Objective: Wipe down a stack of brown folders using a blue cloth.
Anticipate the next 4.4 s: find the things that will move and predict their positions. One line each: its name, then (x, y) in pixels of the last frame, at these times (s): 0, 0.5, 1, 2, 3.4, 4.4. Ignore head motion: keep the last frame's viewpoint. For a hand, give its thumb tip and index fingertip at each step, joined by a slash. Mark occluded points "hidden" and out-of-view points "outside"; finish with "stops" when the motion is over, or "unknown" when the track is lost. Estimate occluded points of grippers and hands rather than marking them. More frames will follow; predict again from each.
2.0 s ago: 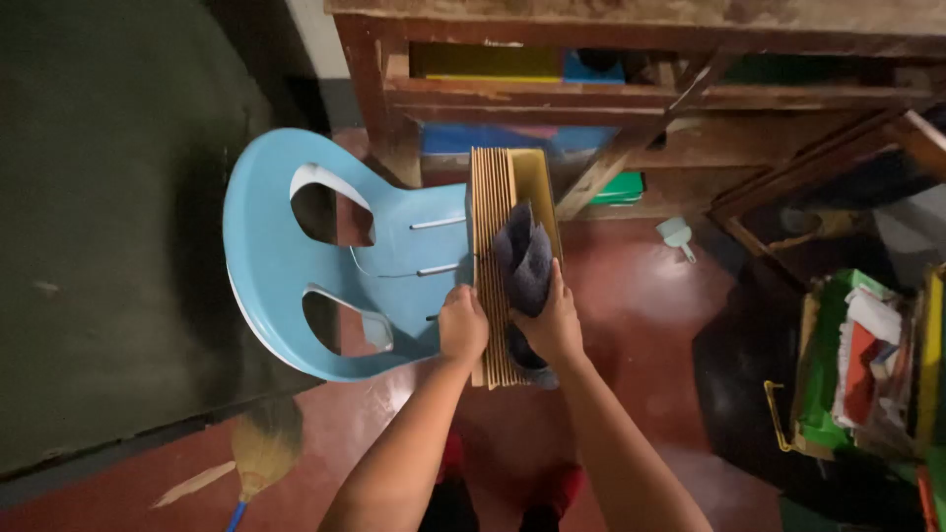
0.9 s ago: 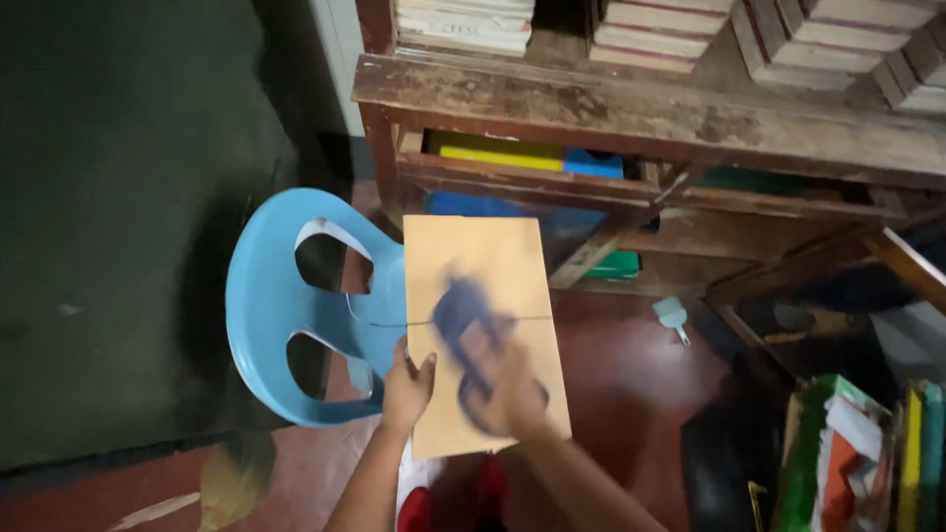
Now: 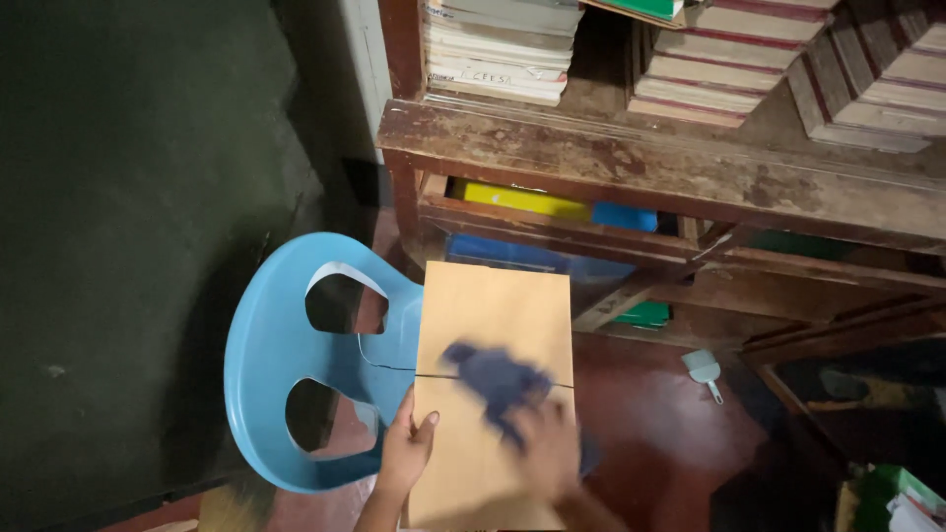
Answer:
blue cloth: (507, 389) (460, 394) (530, 320) (460, 419) (529, 412) (542, 382)
brown folder with elastic cord: (494, 384) (497, 386) (498, 391) (495, 395) (513, 355) (494, 393)
left hand: (433, 421)/(419, 384) (420, 421)/(417, 387) (430, 421)/(424, 391) (414, 420)/(409, 393) (490, 421)/(494, 394) (440, 434)/(420, 430)
right hand: (505, 442)/(508, 414) (461, 454)/(446, 410) (516, 360)/(514, 324) (455, 483)/(442, 437) (501, 501)/(538, 400) (541, 463)/(544, 406)

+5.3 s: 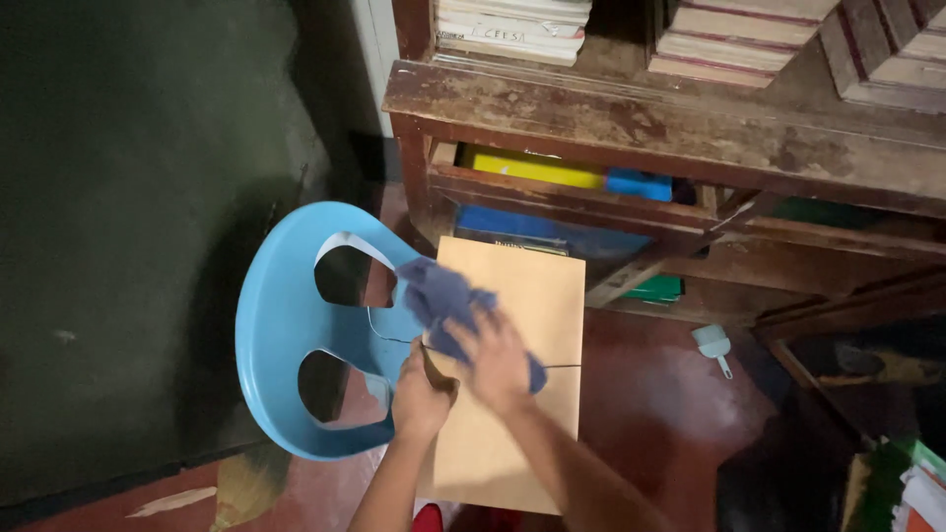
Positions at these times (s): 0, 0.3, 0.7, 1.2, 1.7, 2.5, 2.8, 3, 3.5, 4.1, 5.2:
blue cloth: (451, 307) (558, 265) (482, 383) (488, 387) (606, 406) (572, 428) (581, 394) (599, 410) (557, 421) outside outside
brown folder with elastic cord: (506, 365) (507, 356) (509, 362) (522, 364) (509, 365) (540, 323) (502, 327) (488, 326) (529, 389) (751, 484) outside
left hand: (453, 386)/(416, 338) (456, 386)/(425, 342) (433, 385)/(423, 351) (449, 378)/(437, 349) (461, 396)/(433, 353) (562, 396)/(537, 358) (446, 407)/(456, 388) (408, 384)/(411, 365) (542, 436)/(452, 390) outside/(651, 448) outside
right hand: (456, 360)/(449, 319) (543, 300)/(549, 265) (480, 455)/(473, 404) (460, 453)/(464, 404) (577, 426)/(624, 385) (550, 458)/(562, 418) (558, 434)/(586, 399) (580, 444)/(605, 401) (549, 491)/(587, 424) outside outside

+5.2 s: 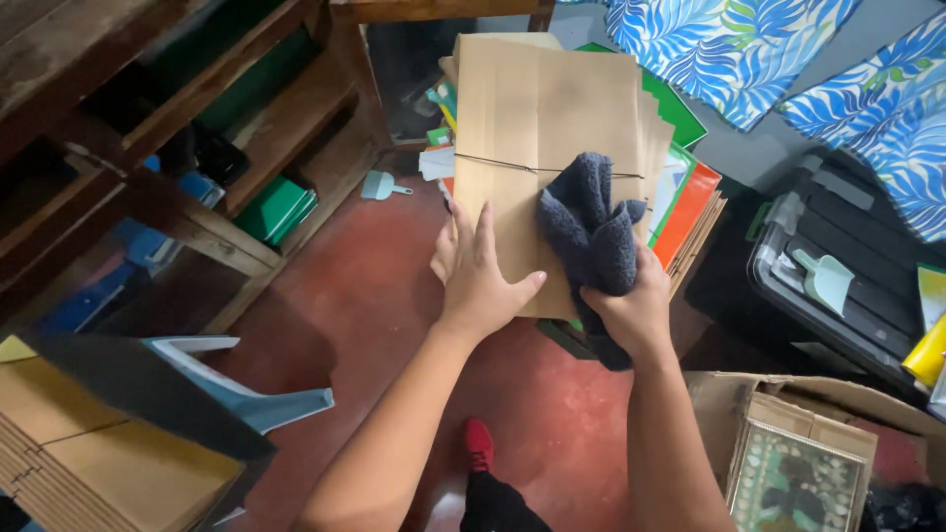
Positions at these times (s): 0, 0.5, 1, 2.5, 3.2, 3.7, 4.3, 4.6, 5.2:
blue cloth: (594, 239) (588, 219) (566, 205) (117, 478) (97, 450) (115, 445) outside (53, 425) (119, 468)
brown folder with elastic cord: (547, 174) (556, 166) (556, 155) (478, 256) (478, 256) (478, 256) (478, 256) (478, 256) hidden
brown folder with elastic cord: hidden hidden hidden hidden (97, 449) (81, 461) outside outside (92, 432)
left hand: (542, 278)/(488, 205) (547, 263)/(512, 202) (547, 271)/(537, 195) outside/(22, 522) (141, 474)/(146, 466) (122, 493)/(151, 485) outside outside (101, 507)/(48, 508)
right hand: (579, 293)/(616, 235) (584, 273)/(602, 214) (551, 275)/(558, 202) (179, 500)/(76, 500) (160, 461)/(75, 465) (173, 463)/(106, 459) (55, 508)/outside (92, 449)/(26, 415) (187, 488)/(119, 479)

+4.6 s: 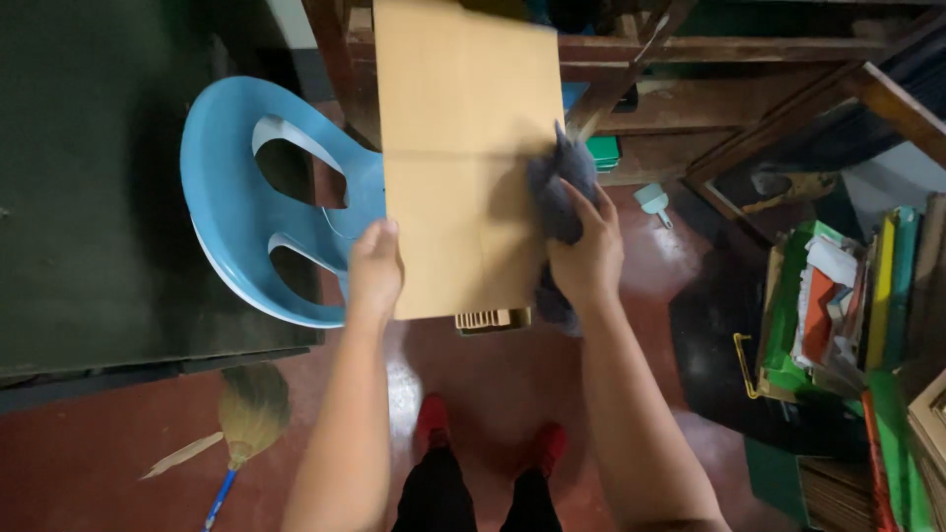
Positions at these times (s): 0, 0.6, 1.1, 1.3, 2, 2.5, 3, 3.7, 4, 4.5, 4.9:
blue cloth: (562, 204) (479, 248) (476, 199) (485, 174) (432, 174) (532, 193) (554, 227) (493, 138) (472, 165) (516, 184) (466, 162)
brown folder with elastic cord: (466, 160) (492, 210) (494, 213) (488, 211) (490, 207) (486, 203) (491, 211) stops
left hand: (388, 225)/(405, 226) (452, 260)/(420, 224) (453, 244)/(421, 216) (452, 242)/(419, 208) (439, 246)/(412, 211) (442, 242)/(407, 202) (438, 239)/(423, 213) (458, 265)/(414, 213) (459, 263)/(414, 208) (456, 258)/(413, 200) (449, 266)/(406, 212)
right hand: (554, 240)/(561, 183) (492, 303)/(481, 256) (472, 257)/(462, 206) (501, 214)/(485, 175) (450, 201)/(435, 177) (528, 227)/(538, 192) (549, 268)/(561, 237) (507, 179)/(502, 151) (477, 214)/(478, 190) (523, 218)/(519, 192) (481, 197)/(475, 168)

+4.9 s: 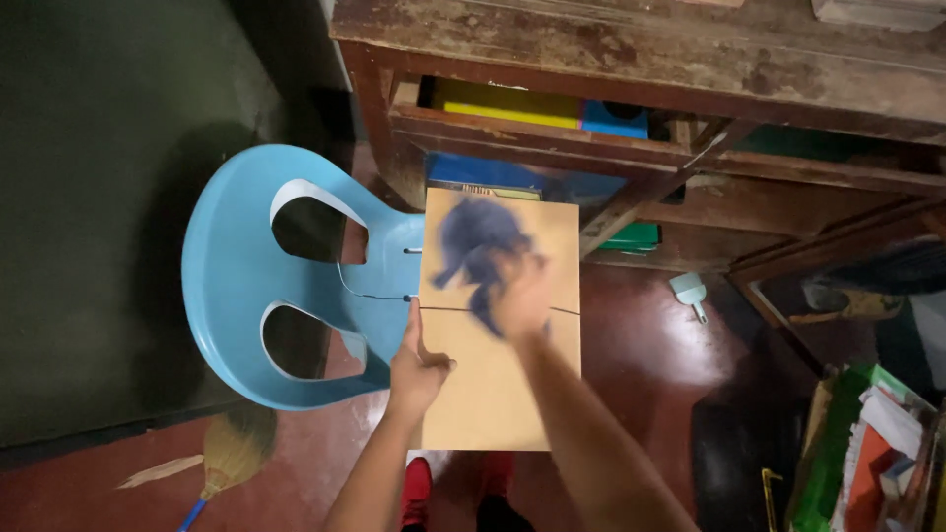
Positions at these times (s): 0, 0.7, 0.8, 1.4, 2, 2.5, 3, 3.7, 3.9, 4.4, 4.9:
blue cloth: (483, 251) (459, 314) (482, 313) (636, 317) (493, 278) (517, 208) (528, 215) (523, 300) (540, 304) (556, 306) (458, 327)
brown folder with elastic cord: (498, 313) (507, 320) (511, 313) (525, 261) (492, 322) (487, 312) stops
left hand: (451, 367)/(412, 302) (397, 329)/(429, 327) (401, 322)/(447, 323) (458, 298)/(433, 284) (456, 350)/(428, 324) (439, 351)/(419, 302) (438, 349)/(403, 305) (417, 328)/(416, 316) (419, 327)/(419, 315) (420, 336)/(425, 331) (415, 330)/(426, 337)
right hand: (495, 288)/(491, 259) (421, 382)/(465, 325) (433, 380)/(496, 309) (580, 380)/(615, 359) (485, 340)/(492, 296) (475, 243)/(506, 209) (521, 255)/(530, 225) (515, 349)/(523, 323) (511, 352)/(530, 325) (524, 349)/(550, 322) (417, 403)/(452, 344)

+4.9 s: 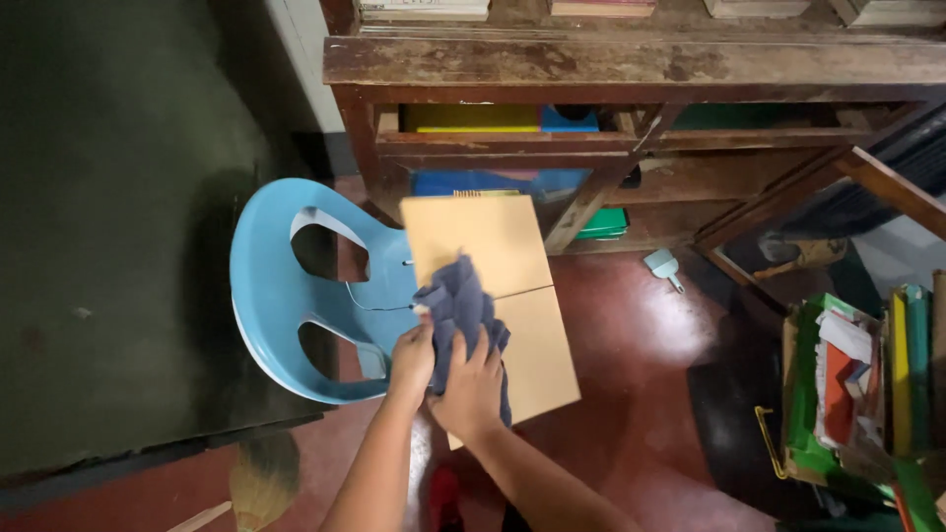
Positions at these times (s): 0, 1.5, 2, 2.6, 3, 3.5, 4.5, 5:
blue cloth: (464, 318) (540, 322) (475, 353) (494, 351) (525, 363) (696, 418) outside outside
brown folder with elastic cord: (488, 306) (463, 304) (464, 304) (463, 313) (505, 307) (705, 358) outside outside
left hand: (425, 325)/(435, 332) (430, 358)/(405, 361) (425, 366)/(407, 355) (447, 337)/(394, 341) (494, 357)/(429, 321) (663, 418)/(633, 357) outside outside
right hand: (435, 393)/(461, 333) (560, 353)/(558, 340) (458, 385)/(476, 376) (495, 366)/(536, 328) (521, 380)/(558, 356) (700, 442)/(736, 435) outside outside

